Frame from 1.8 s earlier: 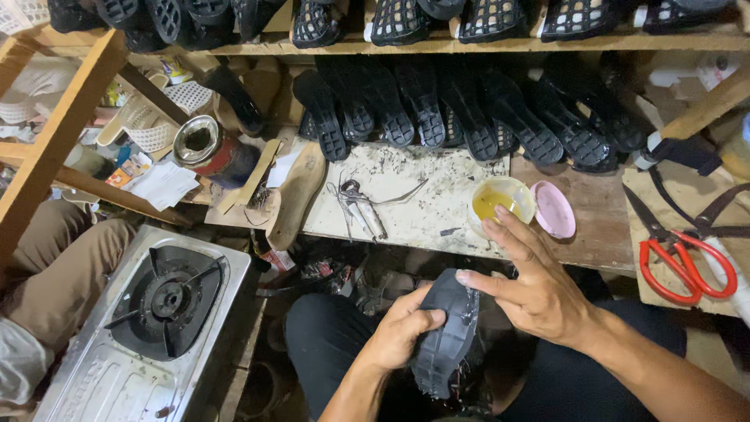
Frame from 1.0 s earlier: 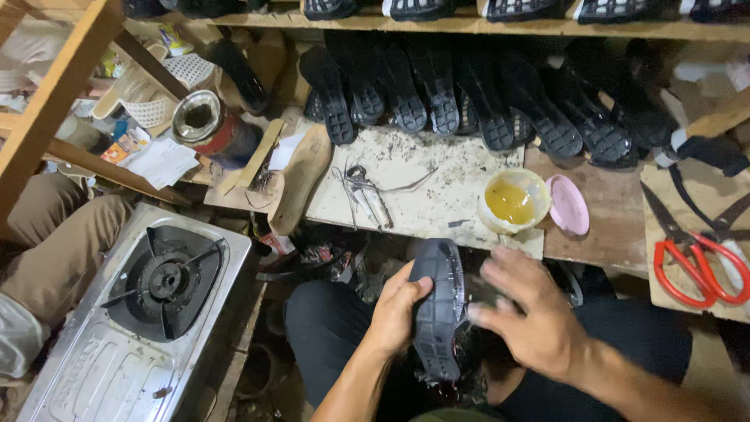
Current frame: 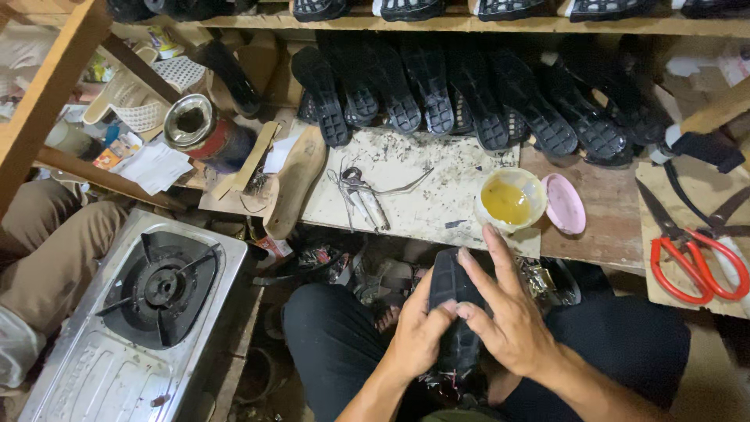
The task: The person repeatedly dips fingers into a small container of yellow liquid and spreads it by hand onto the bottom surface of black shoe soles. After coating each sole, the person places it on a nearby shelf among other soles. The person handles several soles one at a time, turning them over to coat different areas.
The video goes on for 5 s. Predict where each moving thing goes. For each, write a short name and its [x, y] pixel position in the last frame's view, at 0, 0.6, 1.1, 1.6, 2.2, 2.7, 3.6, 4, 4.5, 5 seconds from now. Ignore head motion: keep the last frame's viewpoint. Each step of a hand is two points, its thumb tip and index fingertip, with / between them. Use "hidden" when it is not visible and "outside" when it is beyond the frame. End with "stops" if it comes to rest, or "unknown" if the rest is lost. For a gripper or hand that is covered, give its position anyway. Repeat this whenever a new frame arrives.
black rubber shoe sole: [455, 312] [457, 306] [456, 326] [451, 334] [444, 308] [427, 285] [434, 290] [449, 285] [447, 291] [437, 284]
left hand: [452, 306]/[455, 262] [463, 316]/[459, 265] [450, 323]/[463, 283] [440, 329]/[464, 291] [431, 286]/[449, 263] [408, 263]/[423, 247] [419, 321]/[435, 269] [436, 315]/[448, 265] [432, 313]/[448, 263] [421, 301]/[439, 260]
right hand: [463, 305]/[464, 253] [455, 318]/[464, 257] [514, 303]/[471, 291] [532, 269]/[492, 290] [468, 329]/[452, 310] [452, 335]/[457, 280] [509, 227]/[531, 238] [490, 312]/[463, 299] [493, 298]/[467, 304] [488, 298]/[455, 292]

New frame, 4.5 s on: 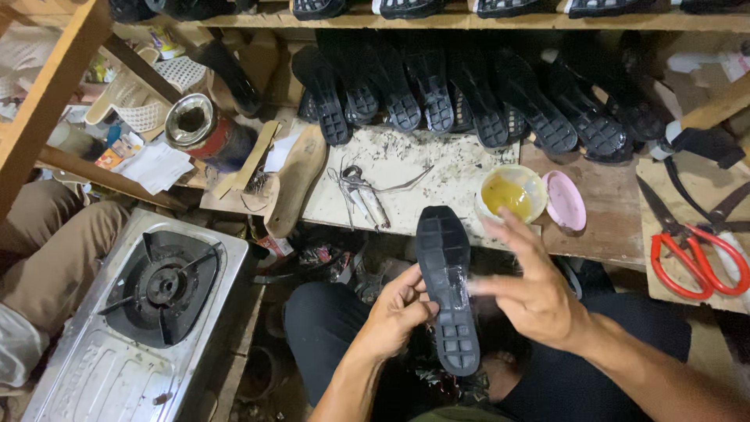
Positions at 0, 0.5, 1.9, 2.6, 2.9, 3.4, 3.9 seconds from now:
black rubber shoe sole: [448, 288] [438, 281] [428, 254] [419, 241] [422, 244] [457, 318] [446, 295]
left hand: [432, 310]/[448, 261] [422, 298]/[439, 257] [416, 276]/[427, 241] [412, 259]/[416, 231] [421, 265]/[416, 236] [382, 303]/[420, 287] [449, 320]/[452, 279]
right hand: [494, 295]/[467, 300] [489, 295]/[456, 289] [479, 312]/[452, 318] [481, 286]/[451, 270] [473, 301]/[455, 273] [517, 275]/[526, 198] [487, 251]/[484, 213]

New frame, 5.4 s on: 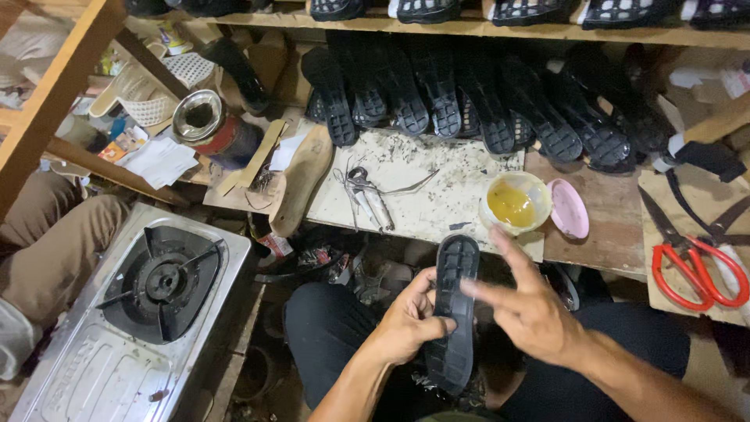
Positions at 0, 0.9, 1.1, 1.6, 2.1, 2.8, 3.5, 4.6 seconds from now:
black rubber shoe sole: [454, 312] [426, 293] [430, 294] [448, 299] [442, 289] [430, 275] [452, 315] [636, 73]
left hand: [451, 328]/[458, 275] [420, 294]/[428, 269] [417, 321]/[431, 266] [433, 327]/[451, 260] [432, 320]/[445, 251] [425, 309]/[429, 237] [423, 350]/[459, 291] [351, 296]/[349, 266]
right hand: [497, 303]/[465, 284] [517, 247]/[512, 223] [510, 243]/[523, 236] [493, 307]/[452, 293] [497, 312]/[464, 318] [496, 299]/[463, 299] [519, 297]/[455, 277] [633, 111]/[649, 64]

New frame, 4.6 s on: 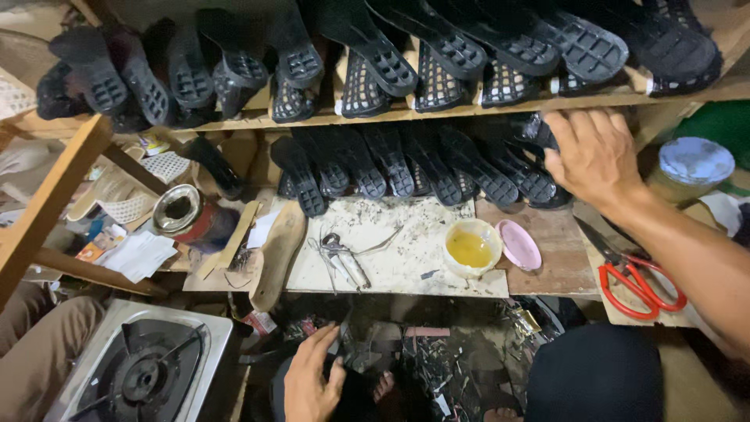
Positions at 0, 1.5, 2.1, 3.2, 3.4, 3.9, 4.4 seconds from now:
black rubber shoe sole: [544, 129] [544, 150] stops
round pink plastic lid: [518, 245] [518, 245] [518, 245] [518, 245] [520, 234] [472, 244] [471, 242]
left hand: [339, 363]/[334, 331] [352, 362]/[344, 332] [343, 357]/[332, 331] [400, 319]/[414, 322] [414, 307]/[424, 301] [421, 304]/[428, 297] [431, 294]/[438, 285]
right hand: [550, 158]/[550, 123] [654, 180]/[559, 166] [505, 332]/[465, 320] [542, 260]/[563, 242] [534, 240]/[572, 223] [473, 280]/[473, 239] [459, 283]/[462, 237]

